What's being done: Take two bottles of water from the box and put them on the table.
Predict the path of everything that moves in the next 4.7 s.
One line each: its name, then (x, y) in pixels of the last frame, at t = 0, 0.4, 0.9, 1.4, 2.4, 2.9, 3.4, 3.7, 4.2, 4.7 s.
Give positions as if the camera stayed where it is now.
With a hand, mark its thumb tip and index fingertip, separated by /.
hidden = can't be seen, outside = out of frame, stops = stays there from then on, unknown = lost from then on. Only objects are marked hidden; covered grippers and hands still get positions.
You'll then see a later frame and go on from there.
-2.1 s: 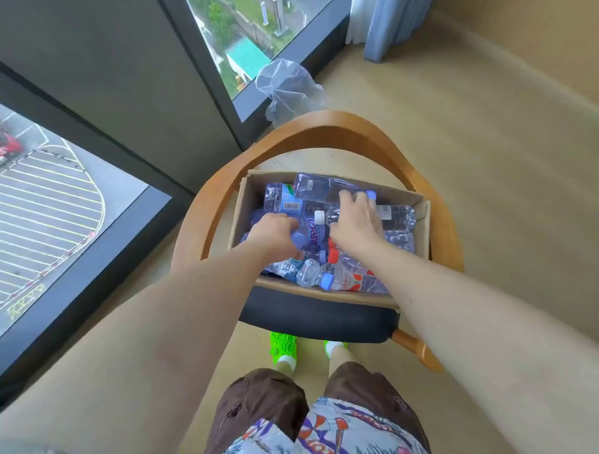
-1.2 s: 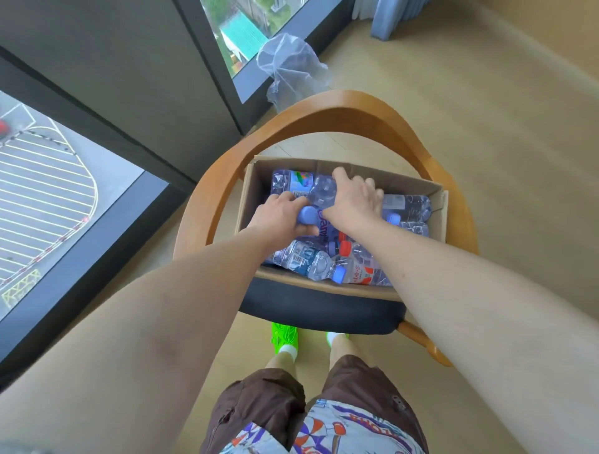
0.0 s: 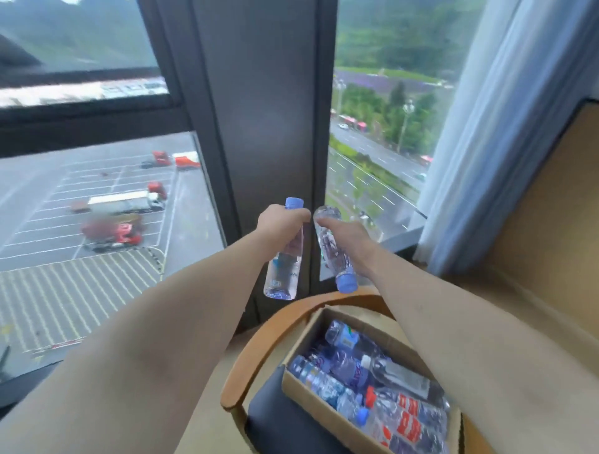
clear water bottle with lavender-blue cap: (285, 255) (136, 310) hidden hidden hidden hidden hidden hidden hidden hidden
clear water bottle with lavender-blue cap: (335, 250) (216, 267) outside hidden hidden hidden hidden hidden hidden hidden
left hand: (307, 218)/(300, 225) (155, 251)/(149, 259) unknown
right hand: (313, 217)/(322, 232) (173, 241)/(196, 248) unknown

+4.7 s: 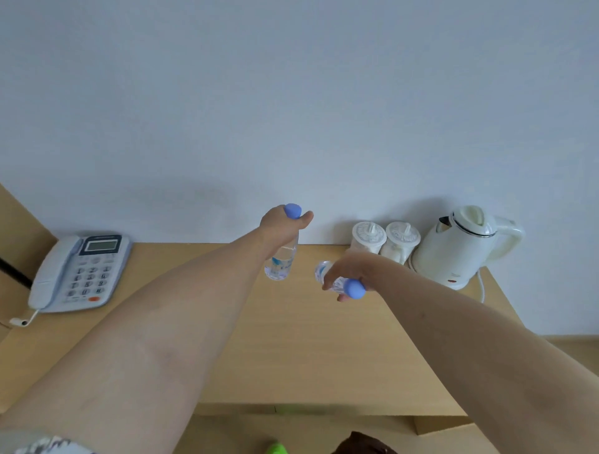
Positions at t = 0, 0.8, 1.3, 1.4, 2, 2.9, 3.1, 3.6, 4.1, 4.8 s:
clear water bottle with lavender-blue cap: (283, 249) (317, 219) (320, 217) (321, 216) (324, 215) (322, 220) (322, 220) (322, 220) hidden hidden
clear water bottle with lavender-blue cap: (337, 280) (336, 222) (339, 217) (339, 216) (341, 215) (344, 220) (344, 220) (344, 220) hidden hidden
left hand: (311, 210)/(294, 213) (323, 223)/(314, 219) (316, 225)/(317, 214) (316, 224)/(316, 212) (319, 223)/(319, 211) (327, 207)/(324, 188) (348, 201)/(349, 178) (501, 264)/(506, 231) outside unknown
right hand: (326, 293)/(330, 284) (343, 220)/(333, 217) (343, 213)/(337, 207) (342, 212)/(337, 205) (338, 216)/(340, 205) (350, 206)/(355, 192) (367, 212)/(375, 193) (511, 288)/(543, 262) outside unknown

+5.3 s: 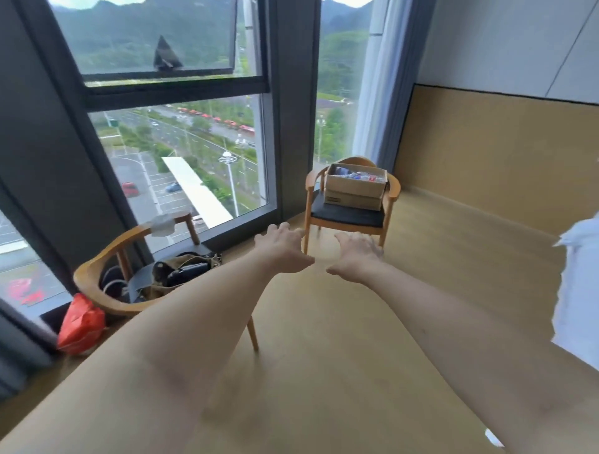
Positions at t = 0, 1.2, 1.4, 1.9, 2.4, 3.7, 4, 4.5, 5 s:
water bottle with red cap and red label: hidden hidden hidden (368, 185) (368, 185) (370, 186) (368, 183) (364, 182) (356, 168)
water bottle with red cap and red label: hidden hidden hidden (371, 178) (371, 178) (371, 178) (373, 180) (376, 182) (370, 165)
left hand: (315, 259)/(303, 235) (347, 169)/(341, 163) (348, 160)/(343, 157) (349, 148)/(346, 145) (362, 156)/(358, 156) (369, 176)/(364, 178) (368, 174)/(363, 176) (368, 171)/(364, 173) (361, 154)/(358, 158)
right hand: (324, 265)/(335, 238) (352, 172)/(360, 165) (353, 164)/(361, 157) (355, 154)/(361, 150) (365, 162)/(371, 162) (374, 181)/(371, 183) (372, 179)/(371, 181) (369, 184)/(371, 183) (366, 169)/(370, 170)

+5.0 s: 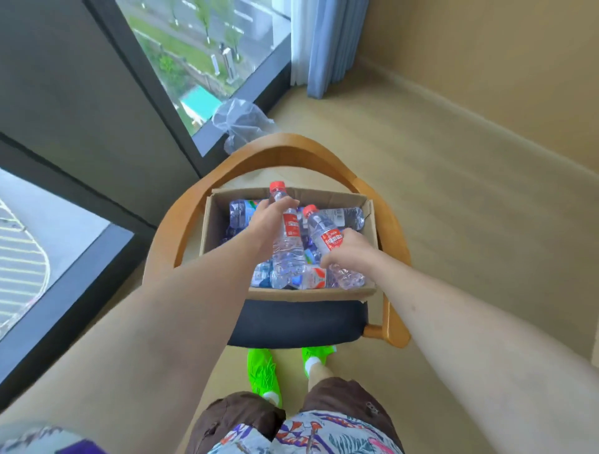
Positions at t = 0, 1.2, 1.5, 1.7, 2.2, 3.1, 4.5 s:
water bottle with red cap and red label: (331, 245) outside hidden hidden hidden hidden hidden
right hand: (319, 269)/(332, 247) outside unknown

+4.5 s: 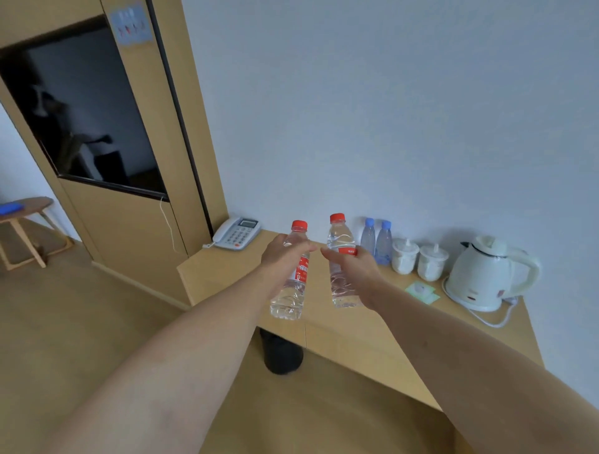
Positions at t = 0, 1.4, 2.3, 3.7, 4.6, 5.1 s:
water bottle with red cap and red label: (292, 272) (325, 223) (333, 220) (331, 207) hidden hidden
water bottle with red cap and red label: (343, 261) (337, 225) (345, 223) (344, 209) hidden hidden
left hand: (316, 242)/(303, 239) (334, 227)/(337, 222) (338, 221)/(344, 215) (419, 232)/(433, 219) unknown
right hand: (320, 249)/(332, 252) (336, 231)/(348, 225) (352, 225)/(352, 221) (415, 241)/(445, 229) unknown

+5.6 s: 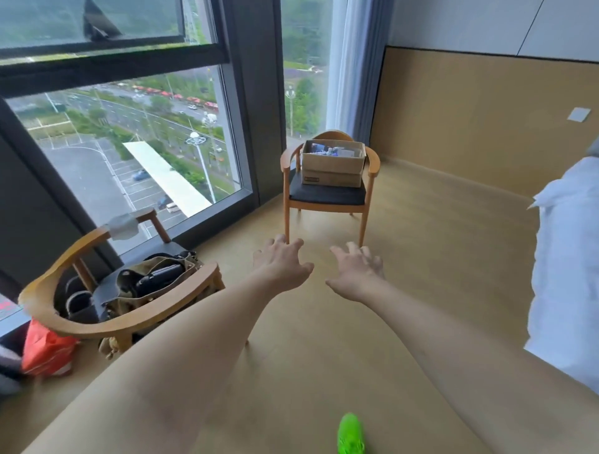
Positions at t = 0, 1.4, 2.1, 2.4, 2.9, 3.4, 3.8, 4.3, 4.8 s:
ribbed water bottle with blue cap and teal label: hidden (321, 155) (321, 155) (321, 155) (321, 155) (320, 154) (323, 148) (317, 117) (301, 93)
clear water bottle with white cap: hidden (345, 152) (345, 152) (345, 152) (346, 152) (346, 158) (342, 148) (336, 118) (318, 92)
left hand: (313, 262)/(302, 242) (327, 133)/(323, 129) (328, 133)/(324, 133) (331, 142)/(326, 142) (333, 153)/(328, 159) (326, 158)/(328, 159) (323, 151)/(330, 152) (324, 117)/(325, 110) (309, 83)/(301, 83)
right hand: (327, 277)/(331, 249) (333, 141)/(340, 133) (340, 140)/(343, 137) (339, 145)/(341, 143) (345, 155)/(342, 151) (342, 160)/(342, 157) (339, 151)/(341, 146) (328, 119)/(336, 116) (309, 88)/(314, 85)

